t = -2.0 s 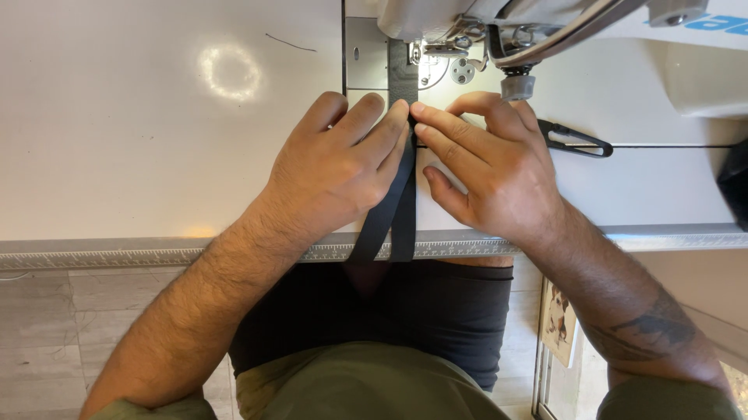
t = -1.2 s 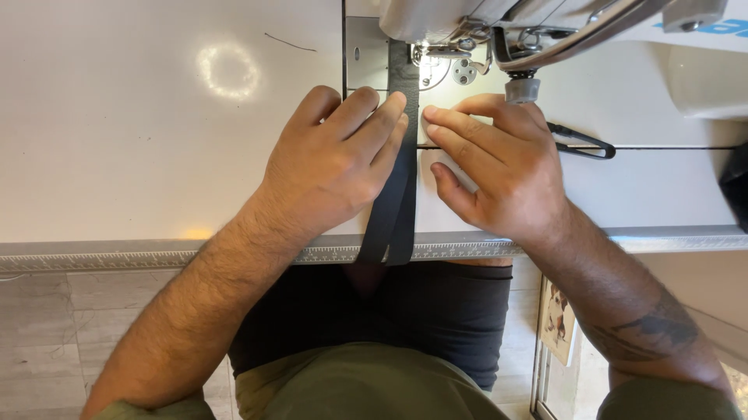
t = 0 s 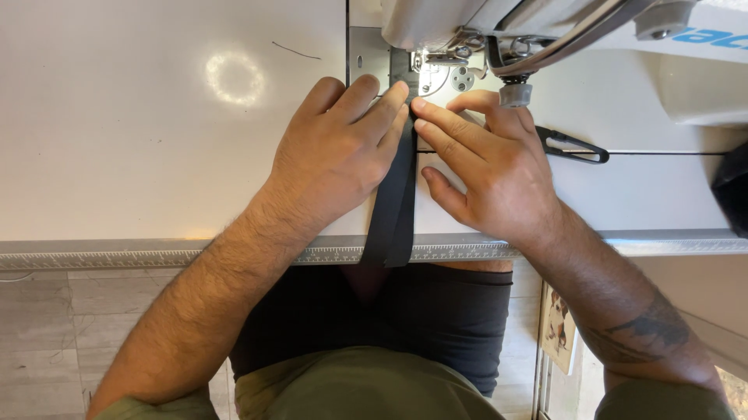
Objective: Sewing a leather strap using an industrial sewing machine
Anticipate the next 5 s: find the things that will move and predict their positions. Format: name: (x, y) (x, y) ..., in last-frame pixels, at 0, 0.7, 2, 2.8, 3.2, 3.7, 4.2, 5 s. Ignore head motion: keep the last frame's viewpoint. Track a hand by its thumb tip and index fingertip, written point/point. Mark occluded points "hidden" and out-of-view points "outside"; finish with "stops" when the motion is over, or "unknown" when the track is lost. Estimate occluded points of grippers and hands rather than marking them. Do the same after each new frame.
right hand: (426, 158)/(418, 122) (436, 149)/(432, 129) (426, 159)/(419, 126) (434, 165)/(428, 154) (430, 162)/(425, 160) (436, 147)/(420, 129) (436, 151)/(420, 128) (435, 164)/(428, 153)

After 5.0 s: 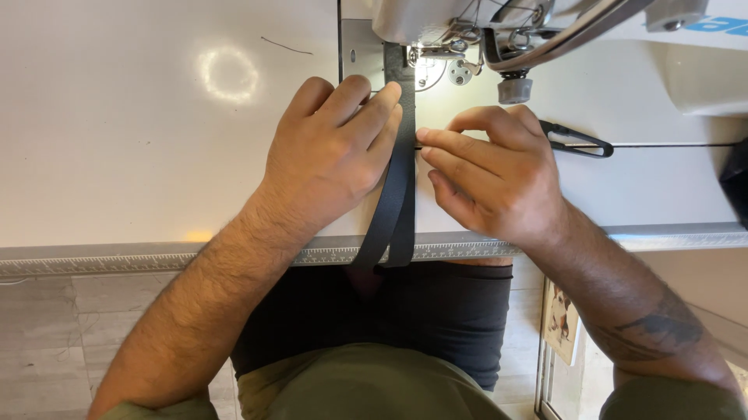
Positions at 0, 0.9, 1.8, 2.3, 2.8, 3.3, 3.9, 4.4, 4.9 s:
left hand: (390, 104)/(384, 114) (383, 115)/(387, 121) (369, 96)/(383, 97) (382, 115)/(390, 123) (397, 143)/(398, 141) (390, 146)/(395, 140) (392, 150)/(399, 141) (385, 128)/(393, 127) (383, 112)/(391, 108)
right hand: (430, 164)/(423, 152) (426, 159)/(414, 133) (421, 155)/(416, 113) (441, 141)/(428, 115) (433, 146)/(423, 138) (432, 150)/(422, 139) (427, 154)/(412, 138) (429, 152)/(414, 128) (426, 147)/(415, 108)

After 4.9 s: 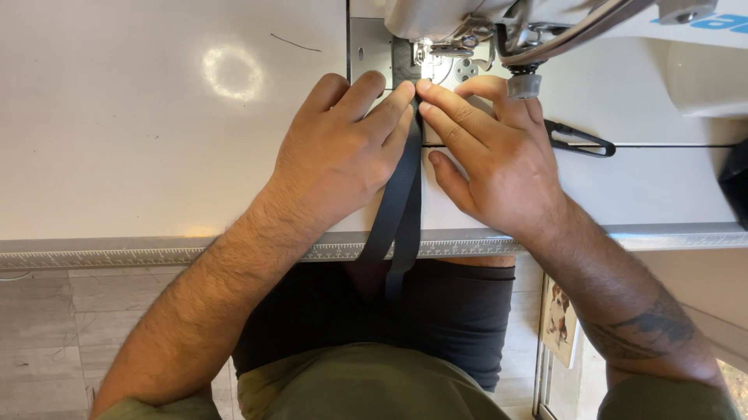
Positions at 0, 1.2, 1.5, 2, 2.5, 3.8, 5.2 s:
left hand: (393, 107)/(401, 104) (400, 124)/(409, 122) (396, 123)/(404, 122) (388, 106)/(401, 105) (394, 123)/(400, 127) (392, 115)/(402, 116) (396, 118)/(402, 119)
right hand: (435, 143)/(425, 104) (438, 149)/(425, 128) (438, 148)/(425, 124) (433, 146)/(426, 108) (447, 145)/(435, 127) (433, 149)/(423, 121) (432, 155)/(423, 132)

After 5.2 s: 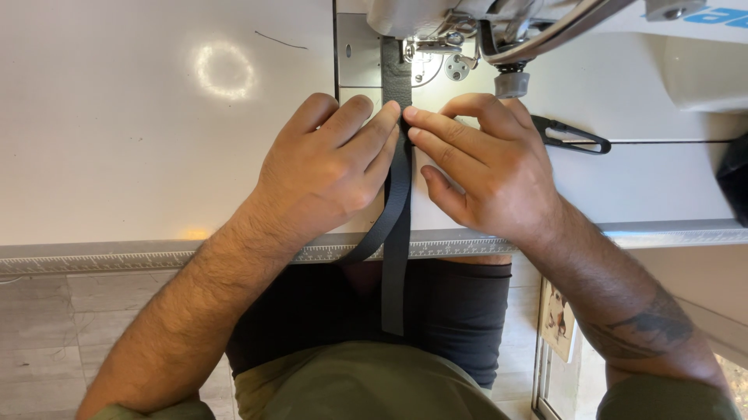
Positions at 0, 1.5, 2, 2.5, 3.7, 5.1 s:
left hand: (384, 117)/(391, 118) (385, 136)/(391, 135) (388, 136)/(394, 135) (385, 132)/(394, 133) (378, 111)/(385, 120) (381, 124)/(388, 128)
right hand: (422, 155)/(413, 131) (435, 147)/(422, 128) (425, 149)/(417, 131) (423, 151)/(413, 134) (445, 136)/(433, 116) (439, 144)/(427, 126)

